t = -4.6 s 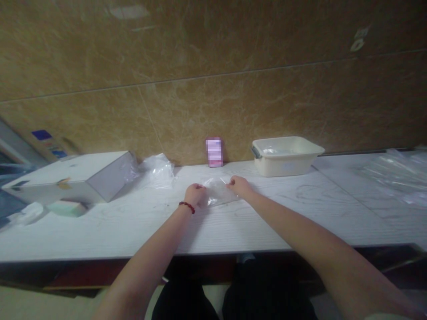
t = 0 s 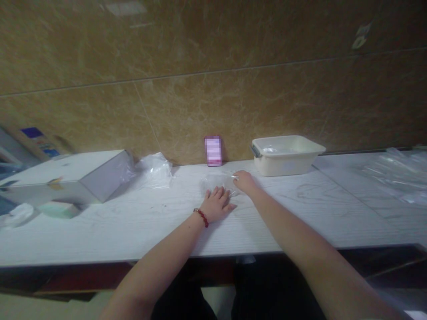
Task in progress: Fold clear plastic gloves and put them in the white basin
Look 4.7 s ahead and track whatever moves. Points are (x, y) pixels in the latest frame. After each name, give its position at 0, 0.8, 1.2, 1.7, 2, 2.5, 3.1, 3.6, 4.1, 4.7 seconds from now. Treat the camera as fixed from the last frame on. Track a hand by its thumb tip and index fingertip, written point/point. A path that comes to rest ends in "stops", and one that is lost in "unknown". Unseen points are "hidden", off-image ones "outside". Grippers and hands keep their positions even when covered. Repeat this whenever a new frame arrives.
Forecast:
clear plastic glove: (219, 183) (216, 186) (217, 185) (217, 187) (217, 184) (217, 184) (217, 185) (218, 185) (216, 182) (218, 192)
left hand: (234, 206)/(230, 192) (199, 177)/(199, 176) (203, 186)/(204, 182) (206, 187)/(207, 180) (228, 200)/(227, 189) (228, 201)/(226, 189) (228, 200)/(226, 189) (225, 198)/(224, 186) (206, 176)/(213, 176) (210, 186)/(213, 180)
right hand: (234, 179)/(233, 175) (229, 185)/(230, 185) (226, 189)/(229, 182) (229, 195)/(228, 182) (228, 195)/(227, 182) (234, 198)/(230, 181) (237, 198)/(234, 193) (236, 191)/(234, 191) (233, 167)/(230, 167) (225, 185)/(223, 184)

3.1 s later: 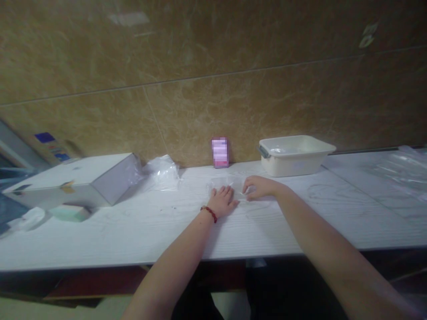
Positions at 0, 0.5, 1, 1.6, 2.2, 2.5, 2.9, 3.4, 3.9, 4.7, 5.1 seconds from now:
clear plastic glove: (227, 186) (227, 186) (226, 183) (228, 193) (230, 192) (231, 191) (234, 191) (228, 181) (229, 183) (231, 192) (231, 198)
left hand: (238, 202)/(235, 191) (236, 199)/(233, 188) (216, 177)/(223, 177) (220, 188)/(223, 181) (218, 187)/(221, 179) (214, 180)/(218, 181) (221, 190)/(223, 184) (218, 186)/(218, 179) (220, 191)/(220, 179) (222, 194)/(224, 187) (221, 201)/(224, 191)
right hand: (248, 199)/(244, 194) (247, 192)/(244, 192) (244, 167)/(239, 167) (235, 186)/(233, 185) (237, 184)/(238, 181) (242, 184)/(242, 183) (241, 183)/(242, 184) (237, 177)/(234, 182) (236, 185)/(237, 180) (240, 191)/(242, 191) (242, 192)/(235, 189)

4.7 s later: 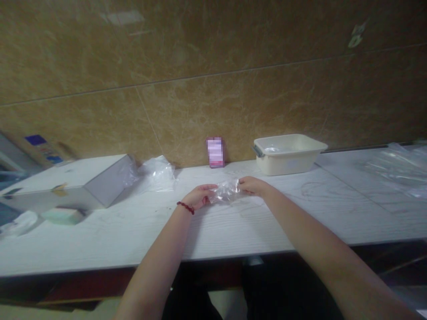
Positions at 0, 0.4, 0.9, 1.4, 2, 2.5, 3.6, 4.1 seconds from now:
clear plastic glove: (225, 191) (226, 197) (220, 201) (218, 200) (225, 196) (223, 204) (223, 201) (219, 198)
left hand: (216, 194)/(218, 187) (215, 200)/(219, 190) (213, 203)/(221, 191) (213, 204)/(219, 191) (220, 191)/(224, 182) (223, 202)/(224, 193) (210, 211)/(210, 195) (211, 187)/(211, 188)
right hand: (234, 190)/(236, 190) (236, 191)/(230, 189) (223, 188)/(217, 181) (225, 203)/(226, 189) (229, 190)/(227, 182) (224, 200)/(220, 191) (239, 204)/(238, 190) (226, 189)/(225, 190)

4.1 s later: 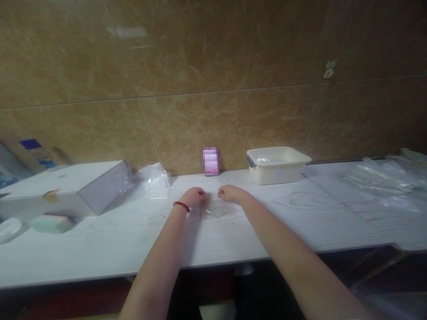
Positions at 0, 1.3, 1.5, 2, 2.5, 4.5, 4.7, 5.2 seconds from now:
clear plastic glove: (213, 205) (212, 198) (220, 193) (263, 143) (261, 156) hidden hidden hidden
left hand: (205, 195)/(205, 196) (211, 196)/(211, 193) (210, 190)/(209, 186) (208, 191)/(209, 189) (209, 194)/(211, 192) (209, 195)/(211, 193) (207, 194)/(209, 192) (176, 187)/(169, 181)
right hand: (220, 197)/(219, 198) (218, 203)/(218, 202) (228, 199)/(228, 197) (266, 150)/(268, 150) (264, 164)/(269, 164) (255, 145)/(256, 147) (223, 180)/(224, 181) (219, 196)/(218, 197)

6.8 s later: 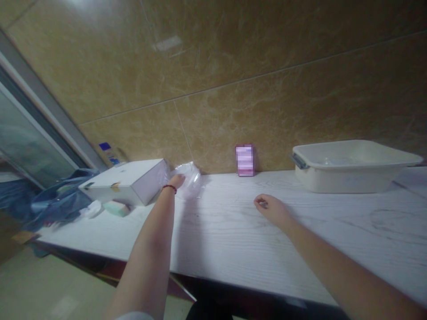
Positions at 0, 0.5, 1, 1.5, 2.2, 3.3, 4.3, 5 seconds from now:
clear plastic glove: (187, 177) (188, 180) (186, 181) (180, 181) (204, 206) (229, 224) (232, 214) (243, 208)
right hand: (258, 203)/(255, 204) (258, 204)/(255, 204) (257, 203)/(255, 203) (257, 202)/(255, 202) (207, 191)/(215, 173) (257, 210)/(258, 212) (253, 181)/(251, 186) (264, 175)/(265, 179)

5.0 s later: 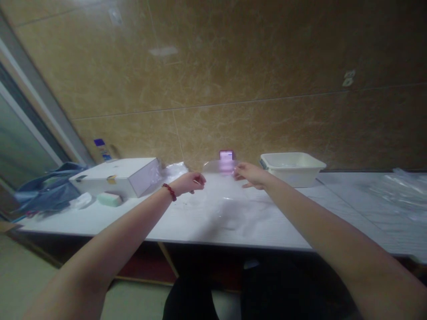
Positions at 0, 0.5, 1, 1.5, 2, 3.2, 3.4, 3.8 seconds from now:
clear plastic glove: (221, 189) (226, 177) (227, 164) (227, 191) (225, 203) (225, 206) stops
left hand: (203, 188)/(205, 184) (213, 171)/(214, 167) (211, 163)/(214, 160) (208, 197)/(217, 195) (206, 203)/(209, 205) (235, 231)/(233, 220) (241, 229)/(238, 216) (250, 243)/(247, 221)
right hand: (235, 168)/(235, 171) (237, 162)/(235, 163) (241, 160)/(239, 160) (242, 198)/(239, 199) (240, 215)/(237, 216) (249, 222)/(240, 214) (242, 202)/(234, 198) (228, 207)/(222, 201)

